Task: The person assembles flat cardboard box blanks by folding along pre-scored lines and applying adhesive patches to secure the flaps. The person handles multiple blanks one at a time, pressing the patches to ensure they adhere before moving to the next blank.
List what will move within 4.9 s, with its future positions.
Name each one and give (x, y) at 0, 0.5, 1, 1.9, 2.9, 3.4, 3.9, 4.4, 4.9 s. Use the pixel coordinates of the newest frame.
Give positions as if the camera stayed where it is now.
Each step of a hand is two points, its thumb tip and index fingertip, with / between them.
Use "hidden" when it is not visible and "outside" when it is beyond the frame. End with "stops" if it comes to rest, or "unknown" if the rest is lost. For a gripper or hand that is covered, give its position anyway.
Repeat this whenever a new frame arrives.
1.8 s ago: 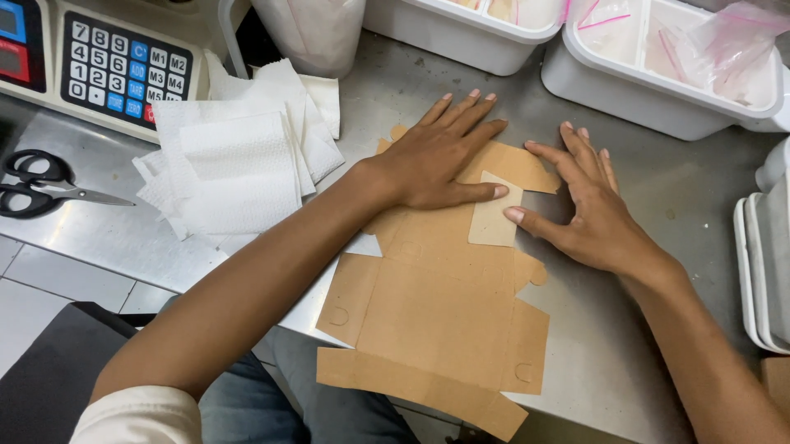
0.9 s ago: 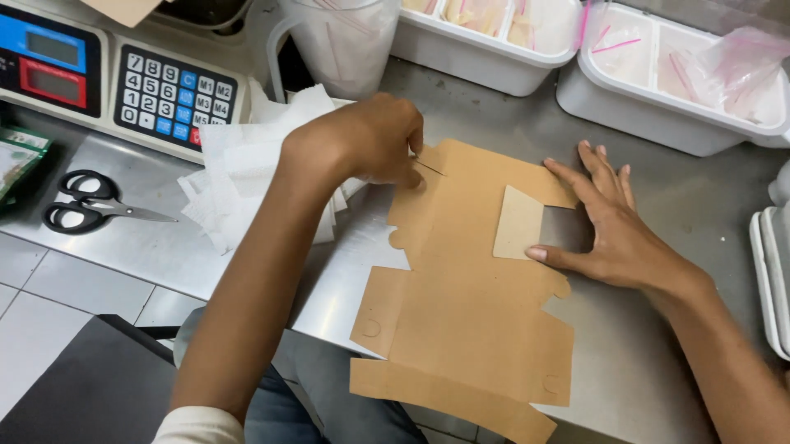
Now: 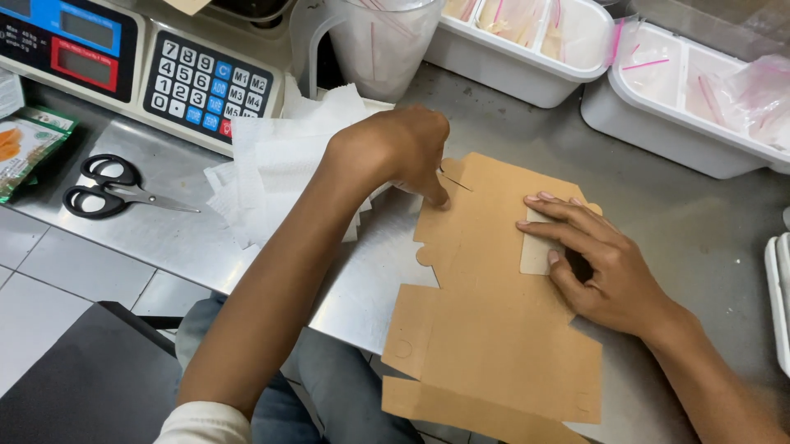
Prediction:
brown cardboard box blank: (495, 291) (543, 332) stops
left hand: (439, 209)/(414, 174) (506, 234)/(505, 209) (492, 245)/(503, 216) (495, 274)/(507, 222) (496, 229)/(509, 208) (493, 264)/(508, 216) (493, 292)/(512, 220) (493, 237)/(510, 212) (495, 250)/(513, 218)
right hand: (556, 249)/(522, 227) (559, 244)/(537, 245) (540, 256)/(536, 192) (520, 268)/(532, 201) stops

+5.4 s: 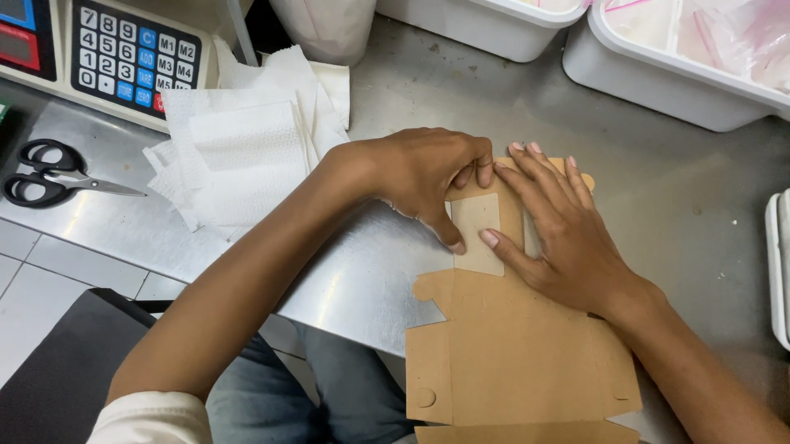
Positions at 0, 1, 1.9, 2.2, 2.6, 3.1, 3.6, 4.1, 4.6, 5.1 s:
left hand: (457, 259)/(476, 188) (454, 195)/(483, 174) (459, 220)/(482, 179) (457, 247)/(483, 181) (457, 267)/(486, 179) (455, 274)/(487, 180) (459, 202)/(485, 172) (459, 241)/(485, 177) (458, 261)/(485, 180) (456, 268)/(485, 184)

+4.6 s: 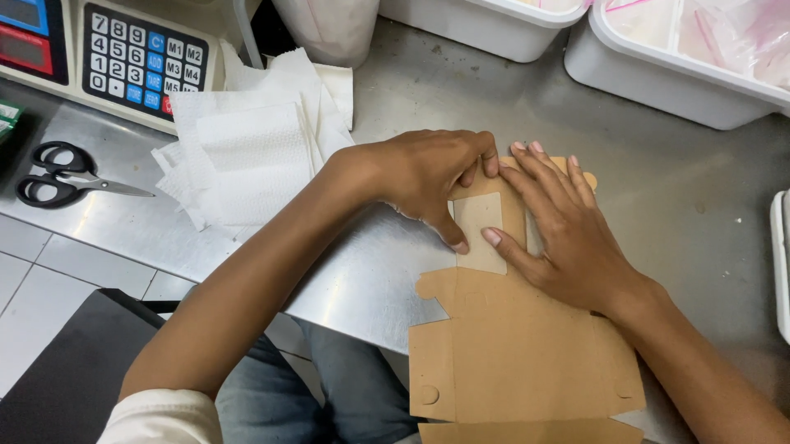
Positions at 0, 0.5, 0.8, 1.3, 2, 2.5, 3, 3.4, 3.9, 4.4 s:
left hand: (460, 259)/(487, 179) (458, 265)/(487, 183) (459, 267)/(487, 182) (465, 257)/(487, 181) (464, 208)/(485, 178) (461, 248)/(483, 183) (465, 271)/(487, 169) (459, 274)/(485, 174) (468, 210)/(482, 165) (465, 207)/(481, 171)

